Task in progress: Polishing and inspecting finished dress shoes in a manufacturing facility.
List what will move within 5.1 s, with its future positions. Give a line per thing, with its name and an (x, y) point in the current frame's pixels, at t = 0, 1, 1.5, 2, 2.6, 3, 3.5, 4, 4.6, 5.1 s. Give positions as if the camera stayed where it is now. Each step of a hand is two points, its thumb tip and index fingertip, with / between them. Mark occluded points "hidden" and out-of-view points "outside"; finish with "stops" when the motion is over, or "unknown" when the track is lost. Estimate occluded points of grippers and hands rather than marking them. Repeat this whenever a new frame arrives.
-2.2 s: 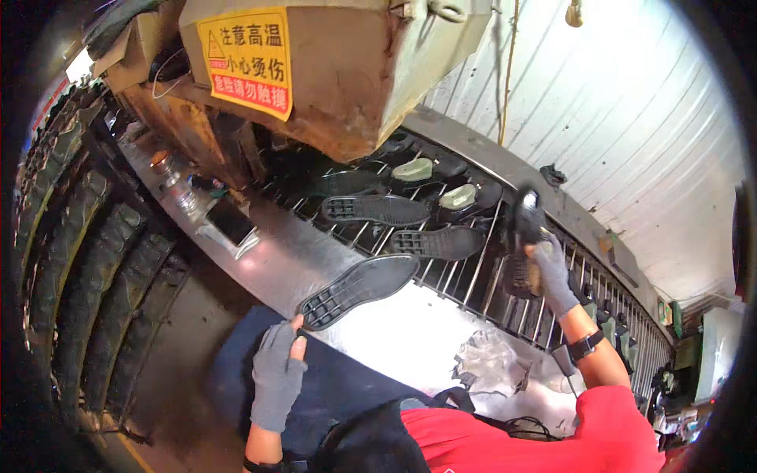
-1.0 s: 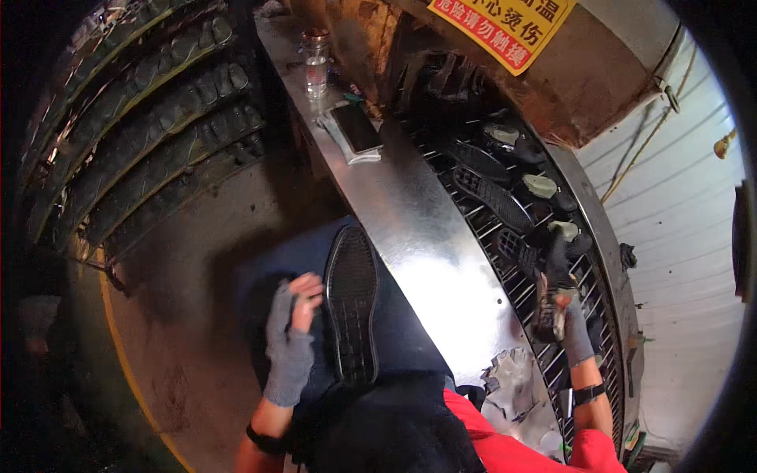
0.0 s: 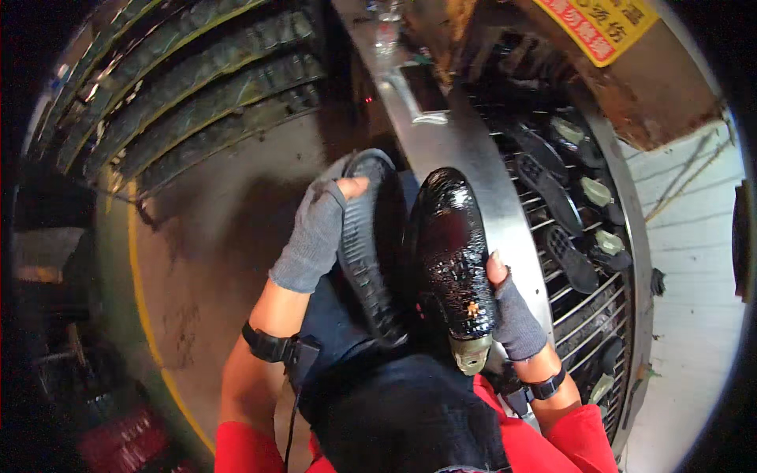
black rubber sole: (373, 246) (358, 213) (348, 250) (403, 264) (393, 267) (396, 350) (381, 318) (417, 233) (387, 251) (351, 205)
glossy black shoe on green last: (454, 263) (388, 286) (372, 309) (439, 278) (431, 274) (438, 346) (419, 315) (376, 241) (354, 288) (366, 281)
left hand: (360, 179)/(376, 159) (380, 286)/(373, 183) (364, 339)/(339, 220) (315, 326)/(361, 223) (399, 279)/(392, 237) (394, 306)/(399, 293) (363, 241)/(391, 270) (342, 194)/(380, 199) (293, 244)/(374, 234) (337, 283)/(327, 234)
right hand: (488, 250)/(446, 254) (425, 267)/(383, 285) (407, 297)/(378, 309) (501, 237)/(477, 216) (413, 324)/(415, 251) (426, 390)/(425, 295) (417, 328)/(417, 280) (360, 427)/(363, 369) (393, 295)/(389, 265) (354, 291)/(361, 176)

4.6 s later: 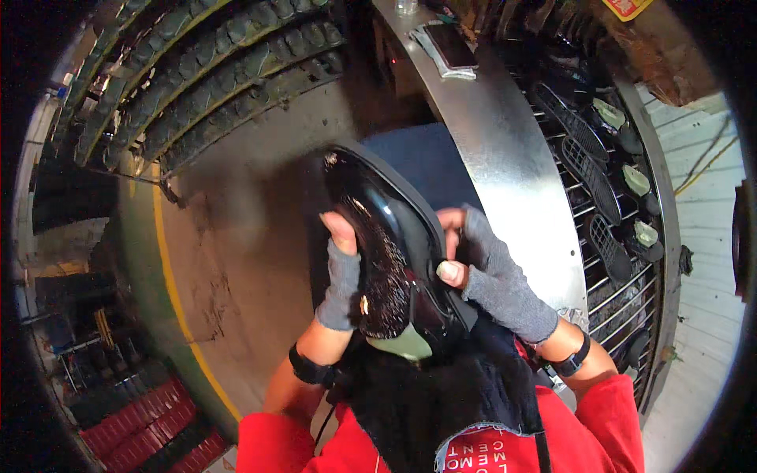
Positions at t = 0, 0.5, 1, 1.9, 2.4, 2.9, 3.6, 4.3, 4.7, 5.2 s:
black rubber sole: (423, 219) (383, 167) (371, 269) (358, 188) (544, 199) hidden hidden hidden hidden hidden
glossy black shoe on green last: (388, 260) (402, 255) (429, 250) (396, 198) (567, 213) (633, 316) hidden hidden hidden hidden
black rubber sole: (608, 247) (608, 247) (608, 247) (608, 247) (608, 247) (608, 247) (419, 178) (394, 201) (402, 219) (411, 238)
glossy black shoe on green last: (646, 239) (646, 239) (646, 239) (646, 239) (646, 239) (646, 239) (646, 239) (556, 237) (466, 236) (482, 228)
left hand: (321, 215)/(409, 200) (370, 257)/(358, 201) (352, 99)/(414, 116) (371, 219)/(380, 207) (402, 202)/(424, 202) (397, 208)/(404, 208) (438, 199)/(452, 202) (377, 213)/(375, 193) (440, 179)/(426, 141) (426, 173)/(403, 144)
right hand: (431, 268)/(426, 234) (390, 268)/(396, 137) (458, 209)/(410, 225) (418, 193)/(407, 199) (587, 213)/(559, 213) (619, 319)/(641, 293) (629, 249)/(648, 234) (588, 171)/(582, 156) (499, 292)/(481, 227) (518, 229)/(479, 232)

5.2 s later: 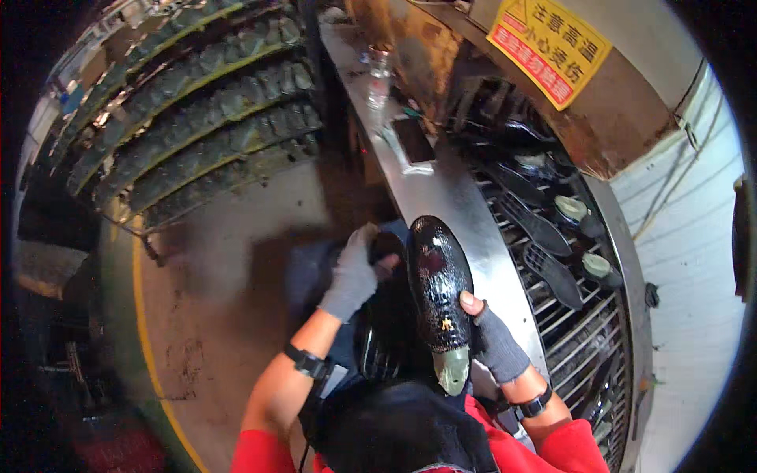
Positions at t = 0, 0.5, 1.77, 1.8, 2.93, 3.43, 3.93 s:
black rubber sole: (381, 307) (359, 233) (345, 275) (350, 273) (391, 379) (417, 393) (373, 430)
glossy black shoe on green last: (440, 296) (400, 313) (341, 332) (346, 330) (438, 379) (458, 394) (393, 386)
left hand: (393, 252)/(374, 227) (321, 223)/(366, 206) (312, 360)/(269, 262) (311, 358)/(269, 261) (391, 358)/(401, 317) (397, 322)/(415, 329) (333, 277)/(352, 268)
right hand: (466, 293)/(436, 299) (422, 295)/(390, 302) (442, 330)/(399, 332) (451, 330)/(405, 337) (429, 408)/(427, 332) (419, 425)/(423, 354) (384, 424)/(366, 356)

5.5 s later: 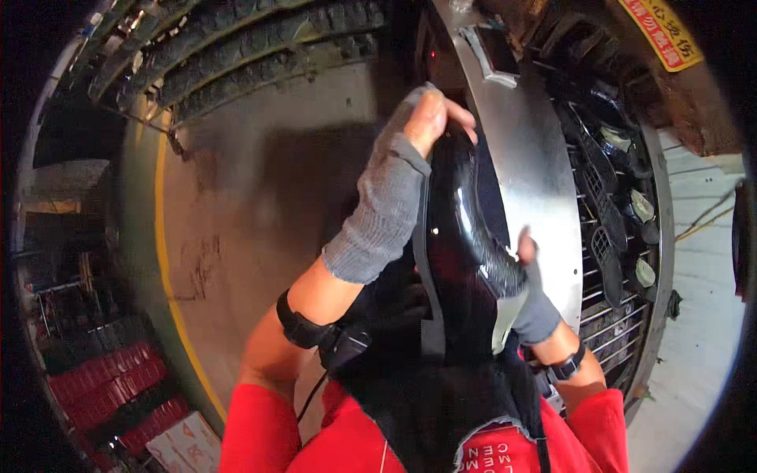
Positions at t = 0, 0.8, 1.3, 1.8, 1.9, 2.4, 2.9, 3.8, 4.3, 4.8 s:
black rubber sole: (425, 260) (404, 163) (437, 129) (434, 133) (434, 138) (439, 108) (578, 210) hidden hidden hidden
glossy black shoe on green last: (471, 254) (437, 173) (387, 153) (386, 142) (389, 146) (382, 134) (591, 231) hidden hidden hidden
black rubber sole: (606, 263) (606, 263) (606, 263) (606, 263) (606, 263) (606, 263) (606, 263) (582, 255) (447, 199) (436, 217)
glossy black shoe on green last: (645, 278) (645, 278) (645, 278) (645, 278) (645, 278) (645, 278) (645, 278) (645, 278) (645, 278) (642, 324)
left hand: (426, 99)/(461, 104) (399, 189)/(411, 187) (379, 174)/(395, 147) (338, 144)/(420, 126) (330, 140)/(416, 126) (359, 201)/(428, 154) (454, 186)/(467, 186) (437, 209)/(446, 208) (438, 220)/(440, 200) (419, 206)/(407, 187)
right hand: (488, 232)/(451, 228) (450, 180)/(441, 190) (493, 187)/(460, 138) (478, 146)/(411, 139) (493, 149)/(417, 144) (480, 206)/(437, 168) (610, 245)/(585, 230) (577, 279)/(597, 250) (640, 285)/(641, 276) (637, 316)/(635, 307)

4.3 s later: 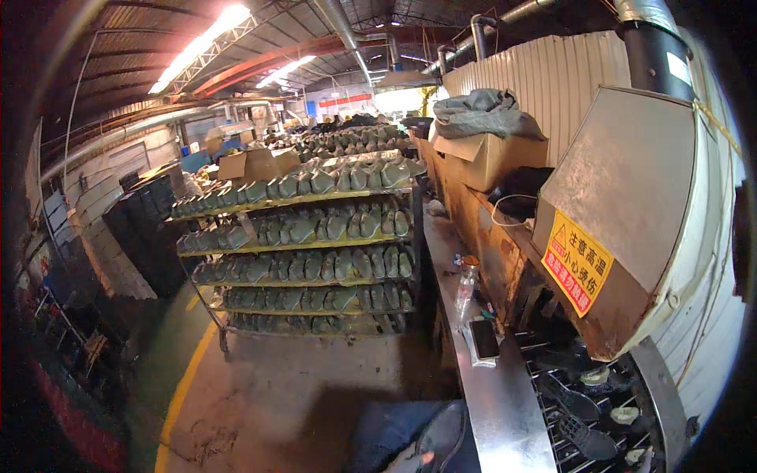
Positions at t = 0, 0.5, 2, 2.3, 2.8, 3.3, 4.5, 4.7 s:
black rubber sole: (440, 441) (432, 452) (420, 410) (422, 410) (424, 425) (405, 434) (432, 460) outside
glossy black shoe on green last: (639, 456) (640, 464) (435, 461) (432, 457) (434, 460) (410, 467) (453, 470) outside
left hand: (434, 454)/(438, 443) (421, 446)/(415, 435) (403, 397)/(434, 391) (404, 402)/(438, 397) (437, 467)/(440, 413) outside/(400, 417) outside/(436, 443) (433, 465)/(439, 467)
right hand: (641, 440)/(641, 433) (643, 461)/(641, 457) (460, 453)/(432, 459) (458, 453)/(431, 461) (457, 462)/outside (453, 468)/(435, 467) outside/(452, 451) outside/(455, 466)

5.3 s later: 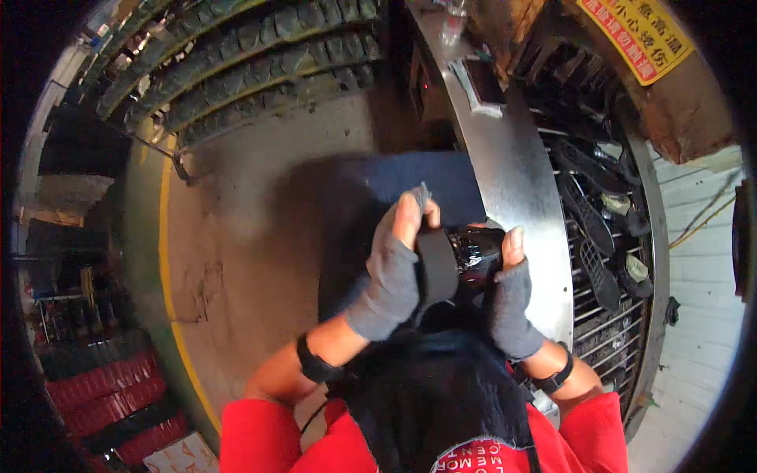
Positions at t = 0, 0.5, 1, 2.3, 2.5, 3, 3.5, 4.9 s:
black rubber sole: (436, 270) (453, 227) (437, 232) (405, 280) (409, 270) (385, 193) (423, 170) hidden
glossy black shoe on green last: (475, 258) (418, 239) (403, 267) (450, 267) (445, 258) (418, 204) (389, 186) hidden
left hand: (416, 203)/(435, 236) (377, 185)/(429, 200) (339, 211)/(424, 221) (420, 136)/(441, 145) (402, 201)/(397, 172) (386, 216)/(397, 211) (382, 199)/(391, 177) (412, 233)/(418, 232)
right hand: (510, 238)/(468, 236) (375, 395)/(383, 353) (448, 294)/(446, 269) (487, 272)/(451, 256) (462, 289)/(451, 268) (434, 210)/(423, 215) (459, 209)/(438, 165) (596, 323)/(619, 302)

